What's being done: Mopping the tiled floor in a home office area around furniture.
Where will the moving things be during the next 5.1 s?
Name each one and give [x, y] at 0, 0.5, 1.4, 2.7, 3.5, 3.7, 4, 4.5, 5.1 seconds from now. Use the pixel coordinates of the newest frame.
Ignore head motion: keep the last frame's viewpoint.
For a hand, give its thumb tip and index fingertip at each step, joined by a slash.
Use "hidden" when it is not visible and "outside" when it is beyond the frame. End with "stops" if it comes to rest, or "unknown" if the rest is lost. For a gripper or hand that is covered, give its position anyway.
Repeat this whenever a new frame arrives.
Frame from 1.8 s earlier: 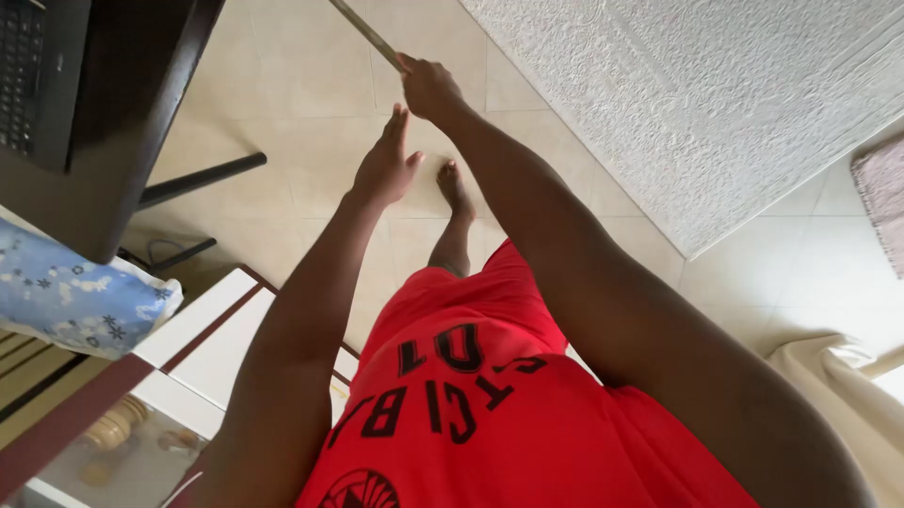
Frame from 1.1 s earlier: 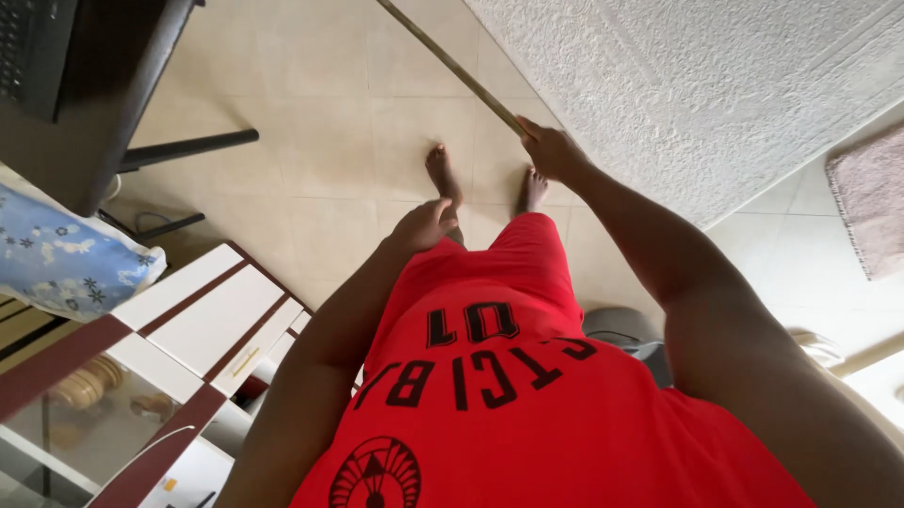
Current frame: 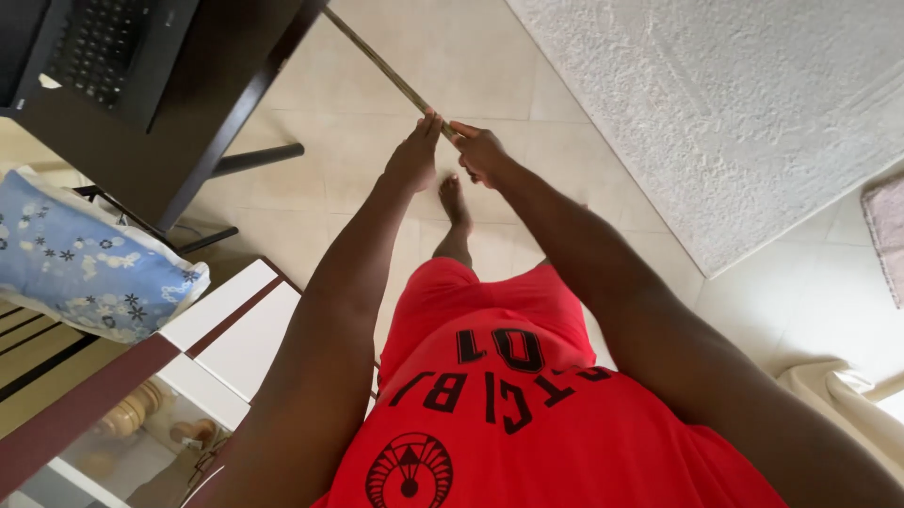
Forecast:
string mop with wooden handle: [379, 62] [342, 60] [545, 273] [346, 81] [483, 201] [429, 142] [364, 90] [359, 82] [423, 199]
left hand: [436, 161]/[438, 113] [362, 138]/[379, 97] [625, 389]/[675, 373] [360, 198]/[374, 160] [551, 291]/[558, 266] [501, 224]/[492, 210] [408, 133]/[401, 129] [392, 118]/[385, 115] [489, 309]/[488, 308]
right hand: [453, 136]/[449, 123] [390, 117]/[392, 104] [701, 421]/[695, 389] [409, 157]/[415, 142] [605, 347]/[605, 321] [536, 273]/[531, 257] [436, 175]/[431, 164] [417, 159]/[413, 151] [528, 369]/[526, 355]

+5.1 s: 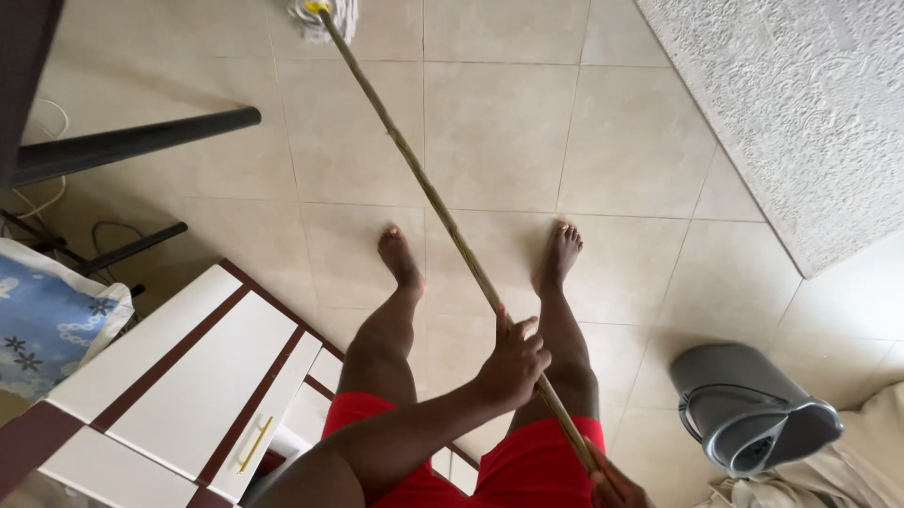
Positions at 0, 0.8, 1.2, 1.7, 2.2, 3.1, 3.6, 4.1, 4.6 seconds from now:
string mop with wooden handle: [431, 195] [348, 80] [389, 119] [426, 230] [328, 178] [293, 174] [372, 226] [299, 144] [314, 146]
left hand: [535, 368]/[533, 366] [377, 134]/[383, 139] [436, 183]/[439, 184] [529, 370]/[529, 371] [396, 240]/[394, 235] [280, 141]/[262, 115] [455, 294]/[433, 289] [287, 126]/[278, 120] [357, 185]/[361, 186]
right hand: [592, 453]/[584, 424] [415, 235]/[414, 217] [484, 279]/[479, 261] [599, 484]/[592, 451] [447, 313]/[439, 307] [311, 207]/[312, 202] [493, 364]/[486, 358] [332, 179]/[330, 165] [407, 256]/[408, 237]

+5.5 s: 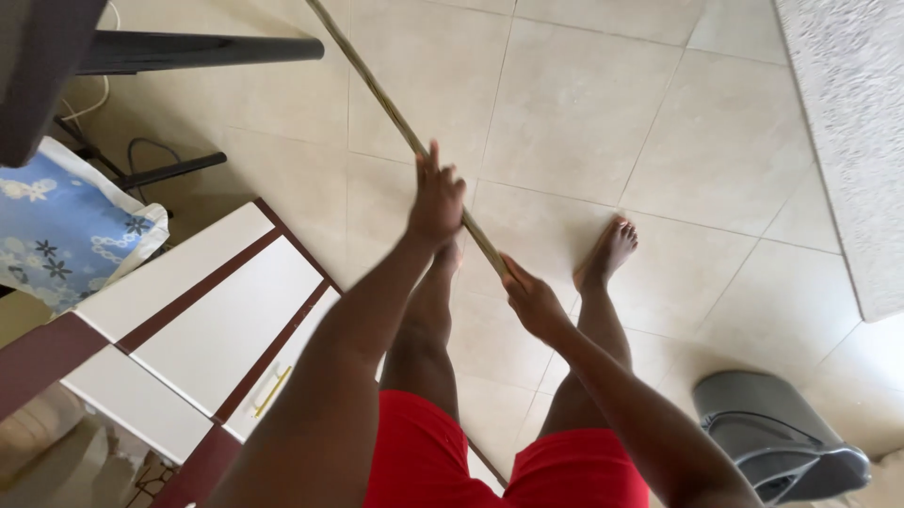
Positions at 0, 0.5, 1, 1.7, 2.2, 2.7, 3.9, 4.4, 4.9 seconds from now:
string mop with wooden handle: [395, 116] [498, 254] [274, 125] [490, 336] [433, 308] [484, 462] [191, 290] [168, 270] [3, 142]
left hand: [457, 197]/[457, 190] [640, 435]/[618, 407] [389, 187]/[389, 181] outside/[575, 492] [522, 387]/[514, 367] outside [341, 336]/[318, 310] [283, 390]/[280, 349] [169, 198]/[173, 187]
right hand: [502, 277]/[501, 255] outside [411, 316]/[416, 276] outside outside outside outside/[314, 493] outside [65, 385]/[112, 321]

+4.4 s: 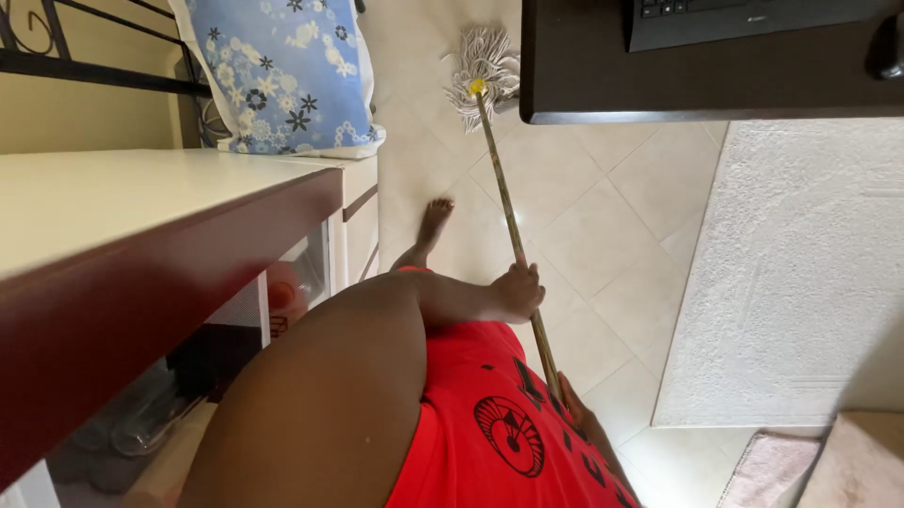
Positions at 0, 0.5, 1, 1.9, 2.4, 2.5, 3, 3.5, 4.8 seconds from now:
string mop with wooden handle: [508, 212] [476, 92] [475, 43] [457, 188] [470, 162] [472, 162] [463, 119] [434, 84] [418, 60]
left hand: [529, 307]/[530, 285] [482, 164]/[483, 158] [464, 115]/[470, 108] [493, 275]/[485, 263] [518, 262]/[509, 248] [518, 260]/[507, 250] [520, 208]/[506, 209] [478, 162]/[471, 158] [432, 140]/[428, 128]
right hand: [545, 417]/[566, 377] [489, 244]/[501, 224] [453, 182]/[476, 160] [522, 372]/[532, 337] [544, 377]/[555, 331] [550, 385]/[558, 340] [561, 335]/[565, 291] [515, 253]/[518, 217] [442, 212]/[453, 187]

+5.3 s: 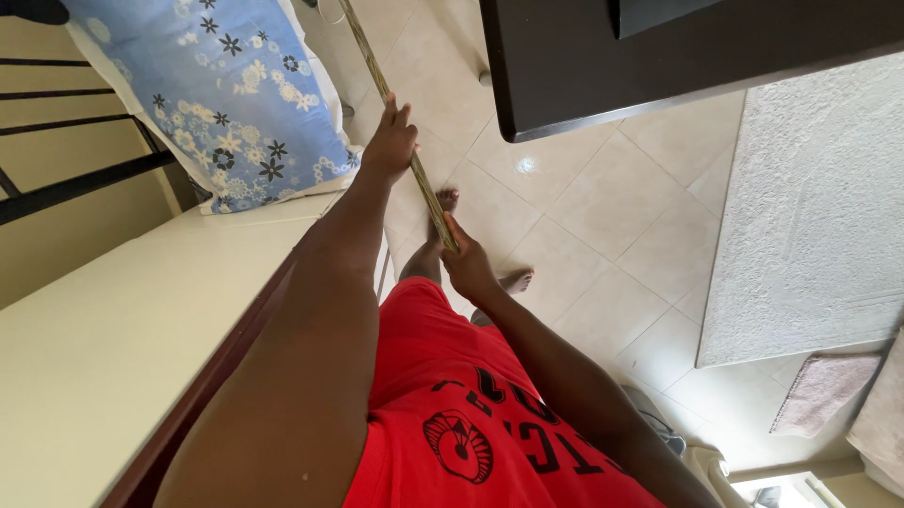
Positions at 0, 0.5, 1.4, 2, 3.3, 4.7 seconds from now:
string mop with wooden handle: [380, 79] [385, 87] [456, 156] [520, 239] [508, 260] [566, 350]
left hand: [416, 145]/[409, 141] [410, 148]/[407, 137] [501, 224]/[494, 209] [563, 318]/[555, 298] [556, 329]/[547, 323] [590, 384]/[589, 374]
right hand: [441, 252]/[447, 215] [433, 248]/[441, 216] [538, 341]/[542, 297] [605, 427]/[610, 391] [631, 453]/[627, 411] outside/[670, 476]

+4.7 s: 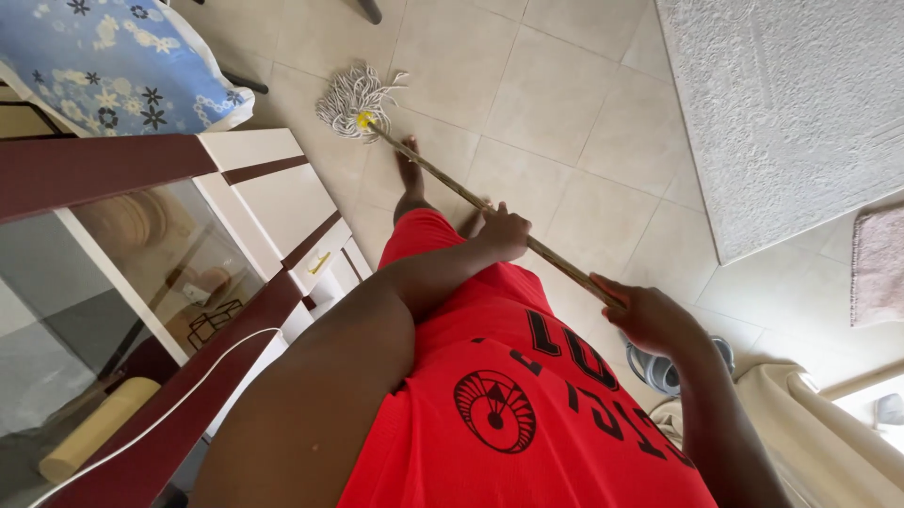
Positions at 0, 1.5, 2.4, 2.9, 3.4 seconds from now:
string mop with wooden handle: [459, 190] [485, 191] [767, 502] outside outside
left hand: [521, 241]/[520, 234] [495, 259]/[497, 255] outside outside outside
right hand: [603, 312]/[593, 276] [547, 352]/[547, 326] unknown

